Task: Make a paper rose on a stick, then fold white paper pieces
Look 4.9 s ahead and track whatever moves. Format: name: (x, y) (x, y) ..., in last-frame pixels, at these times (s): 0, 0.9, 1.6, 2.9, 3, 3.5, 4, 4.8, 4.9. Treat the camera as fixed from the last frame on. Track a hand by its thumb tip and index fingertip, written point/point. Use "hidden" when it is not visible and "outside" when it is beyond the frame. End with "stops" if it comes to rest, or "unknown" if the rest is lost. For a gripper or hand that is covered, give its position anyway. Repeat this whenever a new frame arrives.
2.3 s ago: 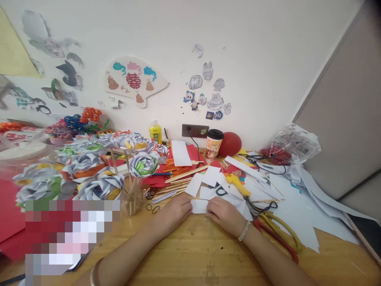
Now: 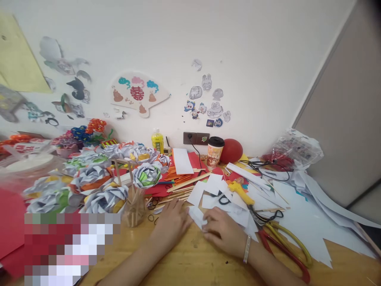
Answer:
left hand: (188, 219)/(189, 210) (190, 222)/(187, 229) (190, 221)/(190, 225) (192, 216)/(193, 218) (195, 220)/(194, 223) stops
right hand: (205, 237)/(202, 235) (207, 220)/(211, 224) (206, 222)/(204, 223) (207, 218)/(209, 221) (207, 217)/(209, 221) (202, 220)/(202, 222) (204, 216)/(206, 222) (203, 223)/(205, 219) (203, 223)/(205, 218)

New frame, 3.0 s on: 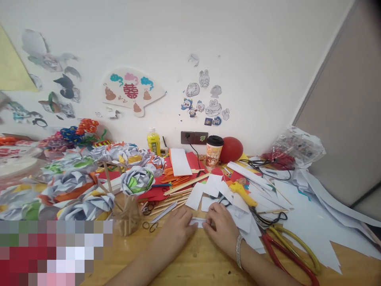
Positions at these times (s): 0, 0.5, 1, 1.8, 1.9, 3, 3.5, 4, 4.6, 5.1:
left hand: (194, 225)/(193, 228) (190, 227)/(194, 227) (191, 220)/(189, 226) (189, 223)/(192, 224) (190, 224)/(192, 226) (197, 226)/(191, 242) (201, 225)/(195, 246) (202, 225)/(197, 245) (198, 231)/(196, 243) (199, 233)/(201, 230)
right hand: (207, 222)/(209, 226) (202, 225)/(201, 227) (204, 220)/(206, 226) (203, 228)/(205, 223) (203, 228)/(205, 223) (203, 223)/(202, 236) (201, 222)/(204, 228) (201, 223)/(202, 229) (206, 220)/(205, 227) (204, 218)/(202, 218)

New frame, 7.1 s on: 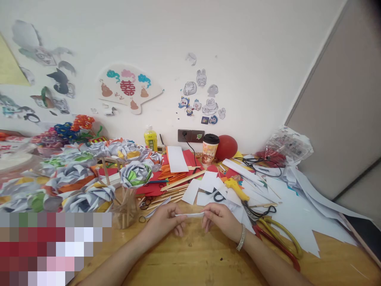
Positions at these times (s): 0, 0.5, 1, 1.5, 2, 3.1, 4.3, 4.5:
white paper folded into a narrow strip: (190, 215) (193, 209) (195, 214) (196, 219) hidden (170, 207) stops
small white paper rectangle: (206, 199) (206, 199) (206, 199) (206, 199) (205, 199) (193, 224) (192, 228) (192, 228)
left hand: (190, 215)/(181, 220) (187, 211)/(179, 219) (190, 215)/(181, 231) (188, 219)/(182, 232) unknown
right hand: (204, 211)/(203, 217) (206, 206)/(204, 211) (202, 210)/(206, 217) (203, 209)/(210, 225) (211, 205)/(208, 207) (196, 227)/(200, 233) (201, 223)/(199, 226) (200, 223)/(199, 226)

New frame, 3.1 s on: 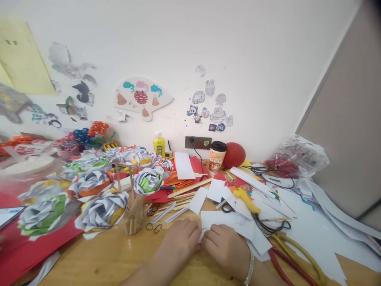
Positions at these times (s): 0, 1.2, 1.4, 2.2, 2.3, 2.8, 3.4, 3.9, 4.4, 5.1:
left hand: (200, 241)/(199, 237) (210, 277)/(209, 251) (211, 277)/(209, 250) (210, 279)/(205, 253) (209, 279)/(205, 253) (208, 279)/(204, 253) (194, 271)/(198, 254) (190, 252)/(196, 255) (200, 242)/(200, 246) (203, 246)/(200, 251)
right hand: (205, 239)/(208, 246) (208, 234)/(206, 238) (208, 234)/(207, 238) (209, 236)/(205, 238) (209, 236)/(205, 238) (208, 237)/(205, 238) (214, 245)/(210, 232) (219, 246)/(213, 236) (213, 238)/(203, 246) (212, 243)/(211, 251)

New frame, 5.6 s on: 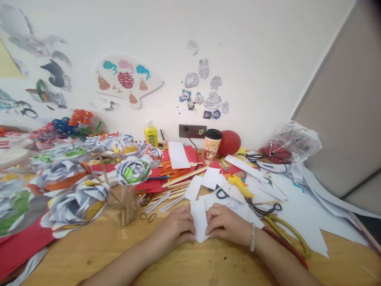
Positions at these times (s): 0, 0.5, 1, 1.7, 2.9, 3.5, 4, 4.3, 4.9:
left hand: (200, 237)/(198, 240) (196, 232)/(196, 234) (196, 229)/(198, 232) (196, 228)/(198, 232) (197, 227)/(195, 229) (196, 228)/(196, 230) (196, 228)/(195, 228) (195, 229)/(195, 227) (193, 228)/(195, 224)
right hand: (206, 237)/(206, 239) (206, 235)/(205, 233) (202, 231)/(203, 231) (202, 230)/(203, 231) (200, 242)/(203, 229) (200, 240)/(203, 227) (204, 229)/(201, 226) (204, 228)/(201, 223) (201, 233)/(201, 223)

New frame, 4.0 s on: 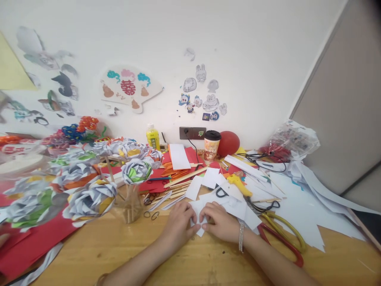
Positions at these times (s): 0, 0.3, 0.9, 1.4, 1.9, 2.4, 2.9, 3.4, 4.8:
small white paper rectangle: (199, 218) (200, 218) (199, 219) (197, 216) (198, 213) (196, 211) (195, 217) (196, 217) (196, 213)
left hand: (197, 225)/(196, 225) (196, 226)/(195, 224) (194, 225)/(195, 221) (194, 226)/(198, 217) (192, 219)/(198, 220) (193, 219)/(192, 224) (190, 225)/(193, 227) (191, 229)/(193, 233) (193, 221)/(191, 223)
right hand: (204, 226)/(201, 223) (204, 224)/(201, 220) (201, 229)/(201, 220) (208, 212)/(199, 211) (208, 213)/(199, 212) (207, 214)/(196, 216) (204, 221)/(200, 226) (202, 226)/(201, 229) (199, 224)/(200, 221)

